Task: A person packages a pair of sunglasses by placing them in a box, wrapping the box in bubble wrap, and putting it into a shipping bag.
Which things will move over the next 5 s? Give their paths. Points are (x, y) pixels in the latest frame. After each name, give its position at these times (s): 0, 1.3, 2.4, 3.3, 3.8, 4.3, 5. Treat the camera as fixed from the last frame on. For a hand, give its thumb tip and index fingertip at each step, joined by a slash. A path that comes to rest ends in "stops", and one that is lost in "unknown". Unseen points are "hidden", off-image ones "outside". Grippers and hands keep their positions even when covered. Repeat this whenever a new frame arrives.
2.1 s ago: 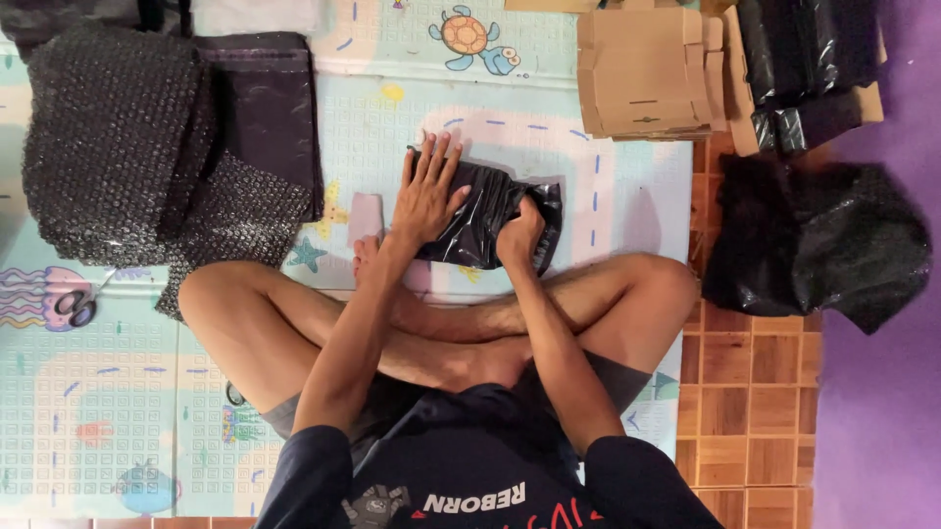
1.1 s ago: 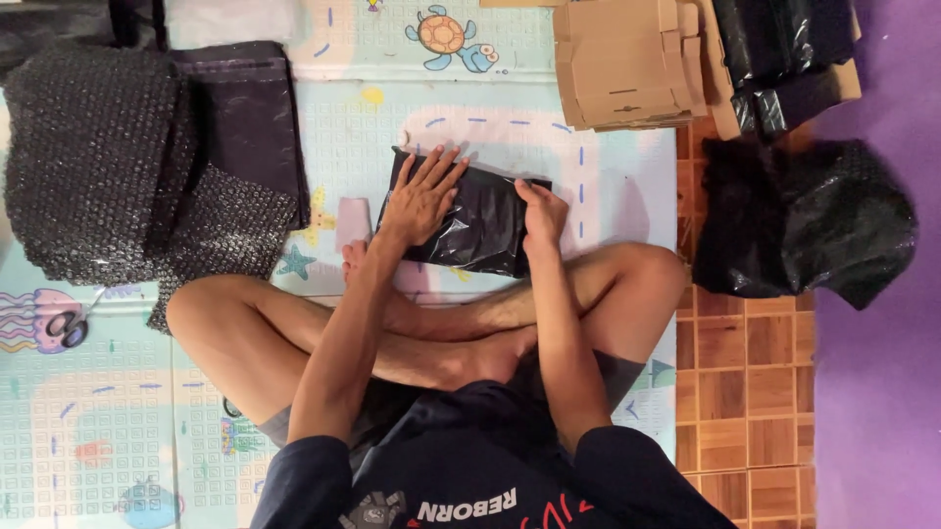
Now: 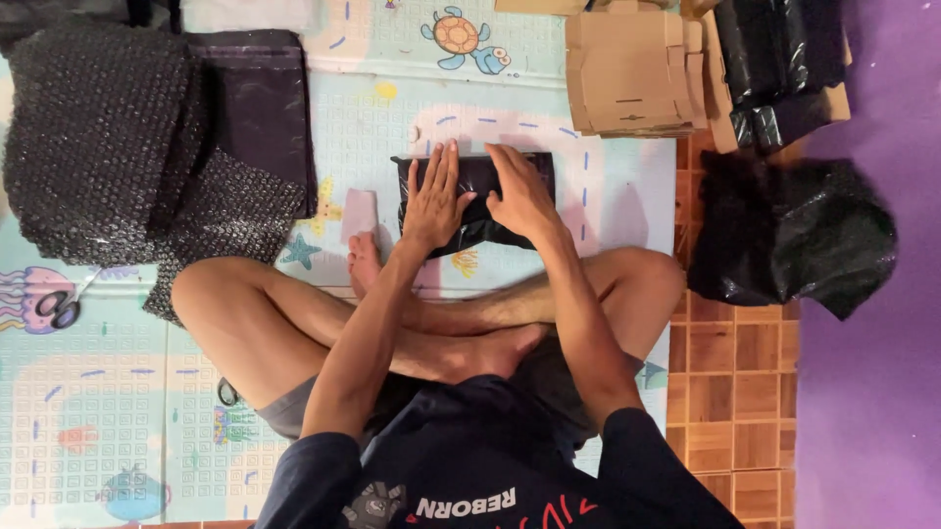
black plastic shipping bag package: (475, 198) (473, 204) (472, 210) (471, 220) (473, 219) stops
left hand: (477, 192)/(458, 147) (418, 256)/(393, 218) (430, 216)/(434, 159) (435, 231)/(440, 178) (425, 206)/(436, 183) (425, 201)/(439, 177) (449, 234)/(444, 198)
right hand: (491, 191)/(485, 146) (475, 200)/(463, 156) (478, 212)/(464, 165) (476, 223)/(466, 190) (481, 210)/(469, 185) (478, 202)/(470, 176) (468, 227)/(467, 206)

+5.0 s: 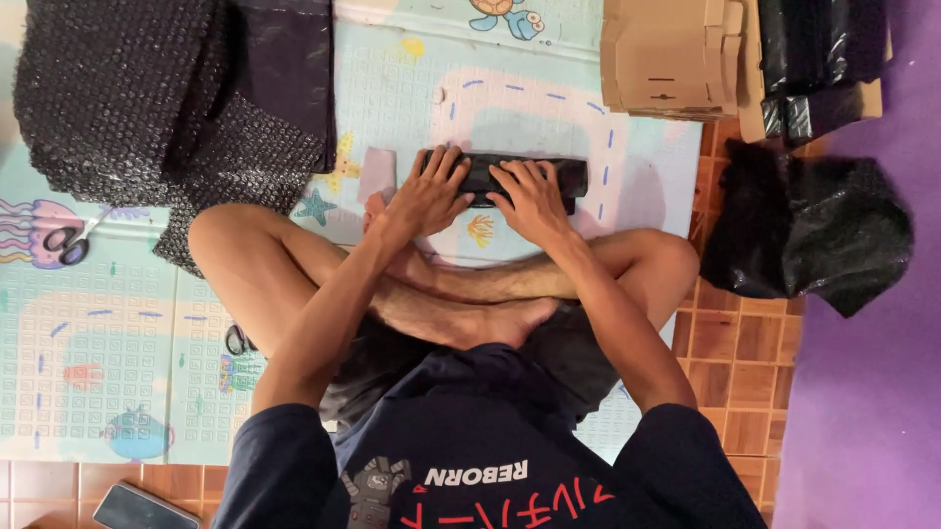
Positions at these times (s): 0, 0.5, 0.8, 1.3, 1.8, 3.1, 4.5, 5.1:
black plastic shipping bag package: (497, 179) (495, 181) (496, 184) (498, 195) (492, 219) (498, 219) (526, 246) (519, 239)
left hand: (470, 199)/(468, 162) (458, 193)/(460, 154) (456, 198)/(457, 150) (446, 211)/(455, 171) (442, 233)/(448, 198) (475, 193)/(469, 220) (471, 250)/(469, 284) (471, 243)/(464, 282)
right hand: (490, 193)/(491, 171) (497, 192)/(496, 160) (497, 200)/(501, 152) (495, 218)/(497, 173) (496, 234)/(493, 204) (546, 200)/(534, 181) (568, 178)/(566, 175) (562, 162)/(548, 171)

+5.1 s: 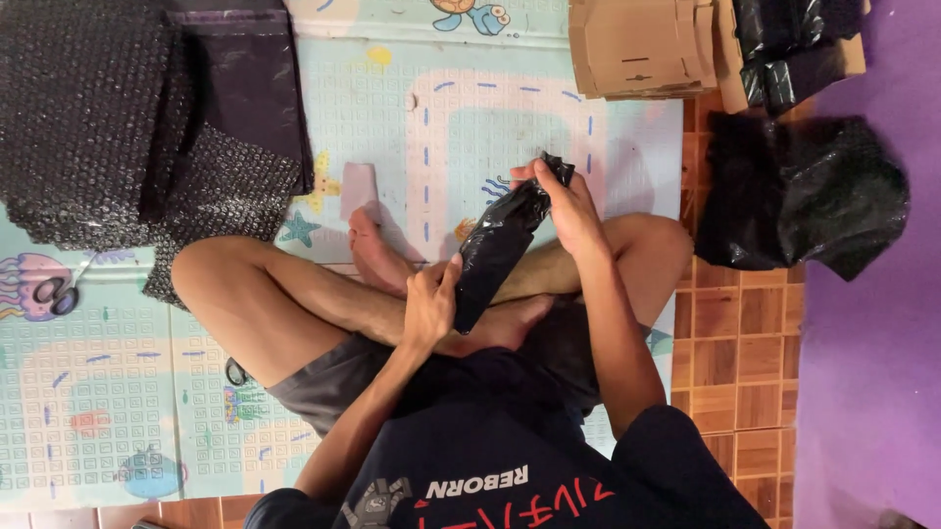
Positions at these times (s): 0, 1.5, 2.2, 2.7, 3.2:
black plastic shipping bag package: (503, 244) (487, 261) (479, 231) (512, 253) (521, 238)
left hand: (455, 253)/(453, 293) (452, 255)/(454, 281) (443, 240)/(473, 273) (453, 217)/(452, 194) (461, 177)/(491, 181)
right hand: (536, 161)/(524, 172) (504, 224)/(503, 176) (464, 269)/(478, 215) (486, 248)/(499, 227) (557, 269)/(535, 226)

